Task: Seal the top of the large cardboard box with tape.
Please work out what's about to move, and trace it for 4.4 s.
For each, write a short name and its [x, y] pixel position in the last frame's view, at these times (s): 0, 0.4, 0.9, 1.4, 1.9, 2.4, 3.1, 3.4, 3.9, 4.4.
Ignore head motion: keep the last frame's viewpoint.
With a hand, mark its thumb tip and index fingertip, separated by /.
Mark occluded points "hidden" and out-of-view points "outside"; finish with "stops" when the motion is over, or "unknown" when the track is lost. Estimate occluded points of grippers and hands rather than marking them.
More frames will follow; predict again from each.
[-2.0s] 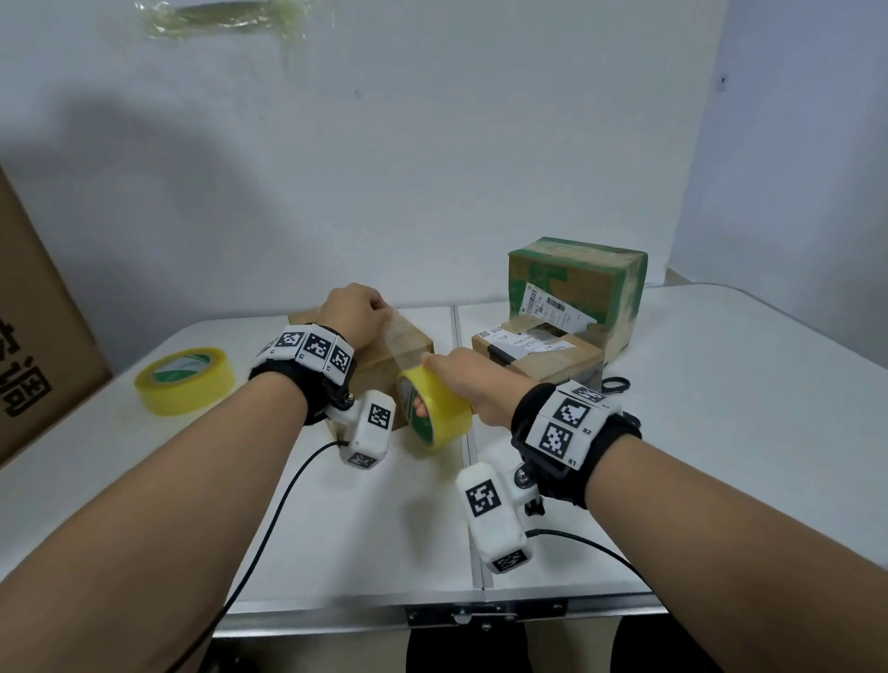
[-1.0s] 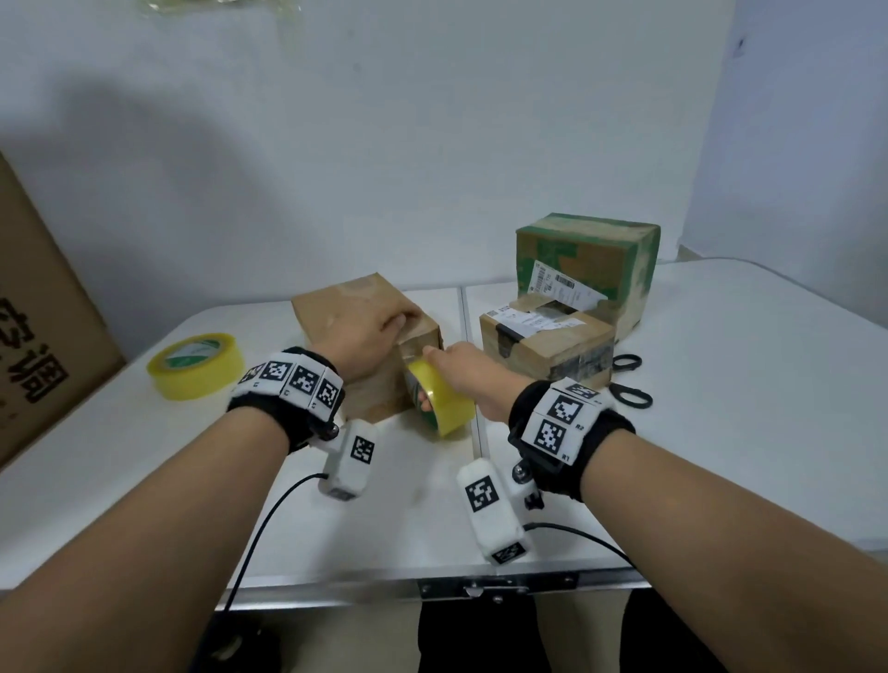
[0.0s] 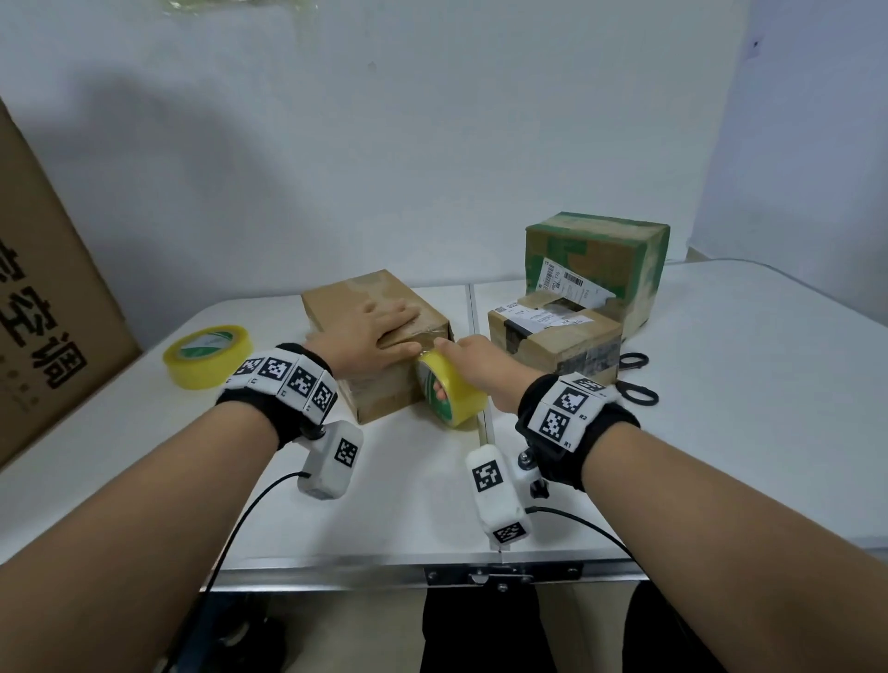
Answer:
large brown cardboard box: [376, 343] [375, 344] [401, 309] [413, 330] [408, 328] [411, 330] [421, 331] [423, 333] [420, 340] [423, 344]
yellow tape roll: [451, 386] [449, 386] [453, 256] [448, 207] [415, 201] [414, 206] [442, 217] [445, 218] [440, 213] [436, 212]
left hand: [418, 345]/[415, 307] [405, 344]/[411, 309] [400, 236]/[412, 236] [396, 235]/[398, 241] [392, 236]/[401, 221] [389, 240]/[395, 230] [398, 245]/[403, 239] [386, 245]/[389, 235] [407, 244]/[402, 209] [400, 248]/[407, 252]
right hand: [436, 337]/[439, 367] [437, 326]/[435, 351] [436, 181]/[437, 211] [439, 128]/[437, 166] [411, 142]/[418, 184] [410, 166]/[404, 185] [434, 160]/[413, 189] [437, 159]/[422, 189] [425, 141]/[423, 188] [418, 151]/[412, 174]

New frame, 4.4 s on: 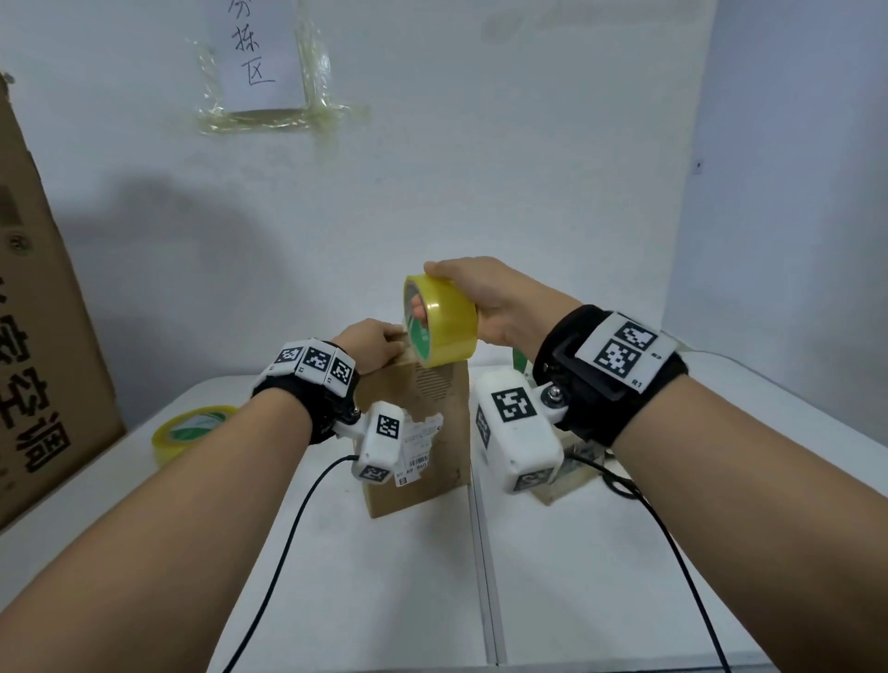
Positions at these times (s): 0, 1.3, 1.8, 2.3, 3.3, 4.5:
large brown cardboard box: [419, 433] [414, 437] [411, 437] [413, 440] [415, 425] [413, 412]
yellow tape roll: [440, 321] [462, 332] [461, 323] [461, 356] [476, 451] [456, 447]
left hand: [402, 342]/[407, 345] [424, 340]/[421, 355] [416, 344]/[434, 341] [433, 380]/[431, 358] [438, 378]/[450, 345] [456, 369]/[450, 346]
right hand: [427, 271]/[421, 289] [460, 278]/[452, 294] [469, 274]/[453, 289] [451, 296]/[436, 325] [460, 391]/[452, 410] [604, 377]/[594, 376]

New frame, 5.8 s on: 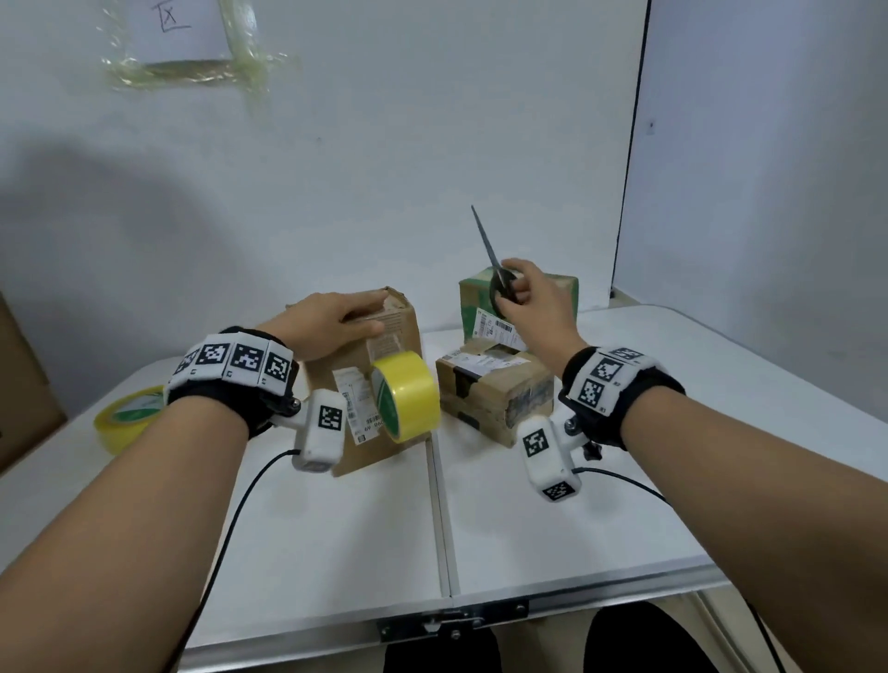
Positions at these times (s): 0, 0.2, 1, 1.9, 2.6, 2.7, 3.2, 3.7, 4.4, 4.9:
large brown cardboard box: [364, 377] [363, 373] [360, 366] stops
yellow tape roll: [405, 397] [405, 397] [405, 397] [361, 398] [343, 431] [336, 435] [343, 433] [350, 432] [333, 432] [332, 431]
black-handled scissors: [495, 265] [400, 256] [360, 296] [360, 297] [346, 292] [348, 293] [380, 283] [434, 355] [410, 351] [401, 349]
left hand: [381, 322]/[387, 292] [379, 334]/[385, 301] [316, 293]/[313, 293] [386, 364]/[378, 363] [368, 390]/[349, 341] [359, 385]/[354, 350] [358, 385]/[362, 357] [354, 388]/[363, 360] stops
right hand: [498, 297]/[503, 266] [411, 282]/[404, 254] [373, 317]/[373, 293] [373, 322]/[378, 296] [368, 311]/[370, 291] [367, 313]/[369, 293] [365, 289]/[370, 301] [428, 369]/[439, 376] [411, 372]/[427, 375] [393, 370]/[414, 371]

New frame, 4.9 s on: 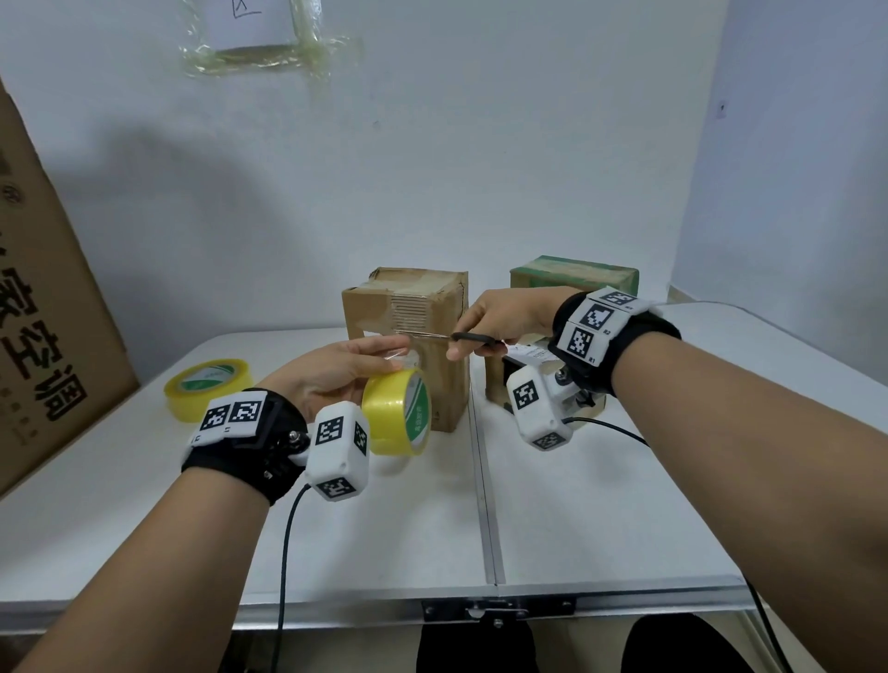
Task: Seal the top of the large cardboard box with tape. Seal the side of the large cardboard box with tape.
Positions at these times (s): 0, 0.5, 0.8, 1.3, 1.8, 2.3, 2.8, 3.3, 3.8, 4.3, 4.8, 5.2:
yellow tape roll: [397, 412] [321, 417] [320, 448] [327, 455] [303, 447] stops
black-handled scissors: [457, 336] [469, 381] [476, 442] [459, 429] stops
left hand: [402, 369]/[413, 346] [345, 385]/[363, 366] [341, 420]/[349, 380] [344, 434]/[354, 390] [346, 372]/[325, 353] [372, 327]/[393, 283] [411, 316]/[403, 288] [409, 304]/[417, 288] [406, 313]/[413, 295] [384, 311]/[343, 270] [430, 311]/[378, 285] [414, 286]/[351, 269]
right hand: [446, 357]/[466, 359] [457, 406]/[460, 396] [506, 453]/[515, 438] [488, 393]/[483, 396] [458, 285]/[451, 275] [399, 308]/[403, 285] [414, 326]/[414, 282] [422, 305]/[416, 288] [421, 339]/[423, 295] [437, 308]/[433, 265] [465, 279]/[454, 307] [443, 298]/[447, 292]

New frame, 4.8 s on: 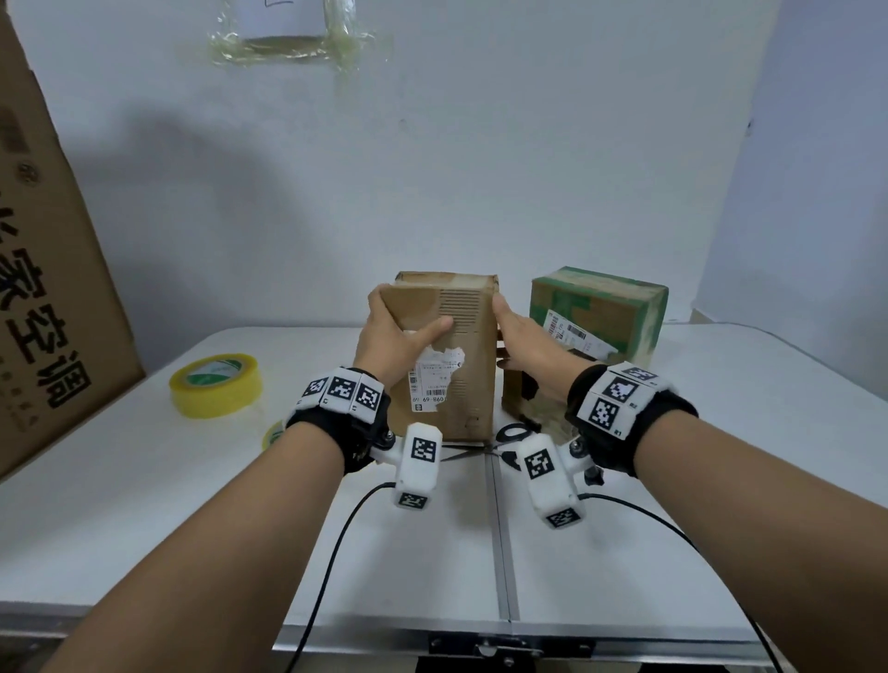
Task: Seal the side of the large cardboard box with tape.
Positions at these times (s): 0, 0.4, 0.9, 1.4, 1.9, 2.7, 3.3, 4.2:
large brown cardboard box: [441, 358] [439, 355] [431, 394] [429, 404] [427, 403] [434, 406] [434, 406] [426, 392]
yellow tape roll: [276, 436] [276, 436] [276, 436] [276, 436] [276, 436] [427, 299] [506, 296] [537, 403]
left hand: [451, 319]/[397, 288] [437, 291]/[371, 270] [408, 355]/[398, 326] [434, 373]/[412, 350] [336, 358]/[325, 362] [425, 330]/[435, 234] [493, 327]/[512, 234] [497, 344]/[483, 312]
right hand: [490, 288]/[475, 316] [466, 306]/[469, 299] [463, 361]/[477, 337] [462, 377]/[474, 367] [466, 358]/[477, 355] [496, 246]/[480, 239] [526, 261]/[520, 260] [523, 347]/[517, 354]

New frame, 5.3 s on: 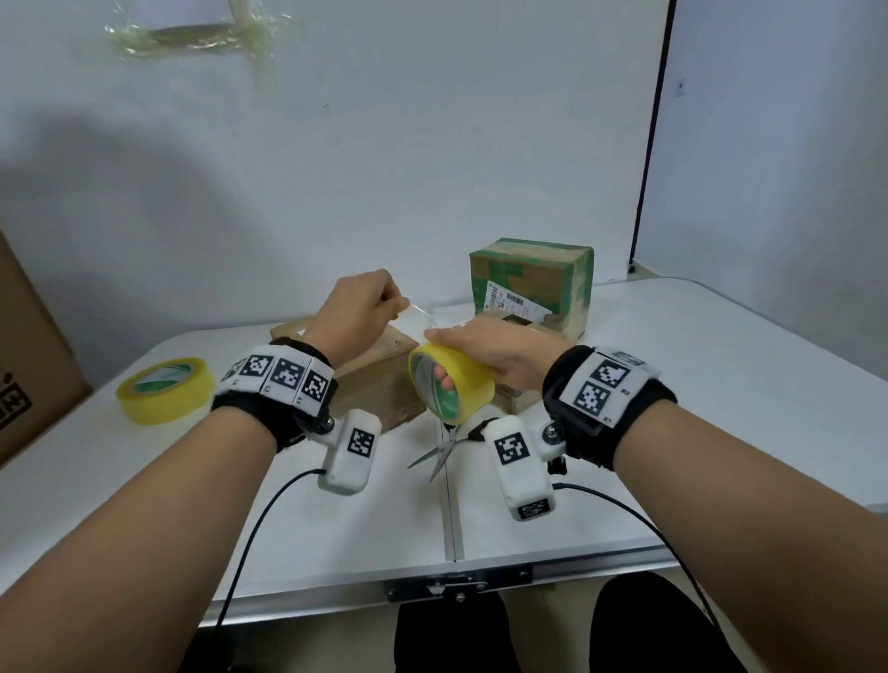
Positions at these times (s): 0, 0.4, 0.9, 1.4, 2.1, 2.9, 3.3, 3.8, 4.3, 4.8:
large brown cardboard box: [368, 372] [368, 372] [354, 367] [353, 366] [347, 371] [360, 330] [374, 356] [362, 359] [374, 353] [388, 354]
yellow tape roll: [451, 382] [430, 408] [419, 399] [421, 401] [419, 408] [399, 270] [386, 225] [354, 229] [347, 229] [408, 274]
left hand: [403, 294]/[394, 303] [375, 312]/[367, 321] [376, 315]/[363, 325] [376, 333]/[351, 326] [390, 365]/[395, 335] [358, 289]/[368, 278] [357, 280]/[364, 294] [399, 312]/[374, 277] [395, 311]/[369, 281] [395, 306]/[371, 290]
right hand: [425, 331]/[429, 359] [411, 360]/[416, 389] [407, 359]/[406, 378] [405, 361]/[407, 380] [404, 369]/[406, 388] [405, 229]/[405, 254] [395, 178]/[396, 220] [381, 175]/[376, 229] [376, 198]/[365, 219] [408, 233]/[399, 259]

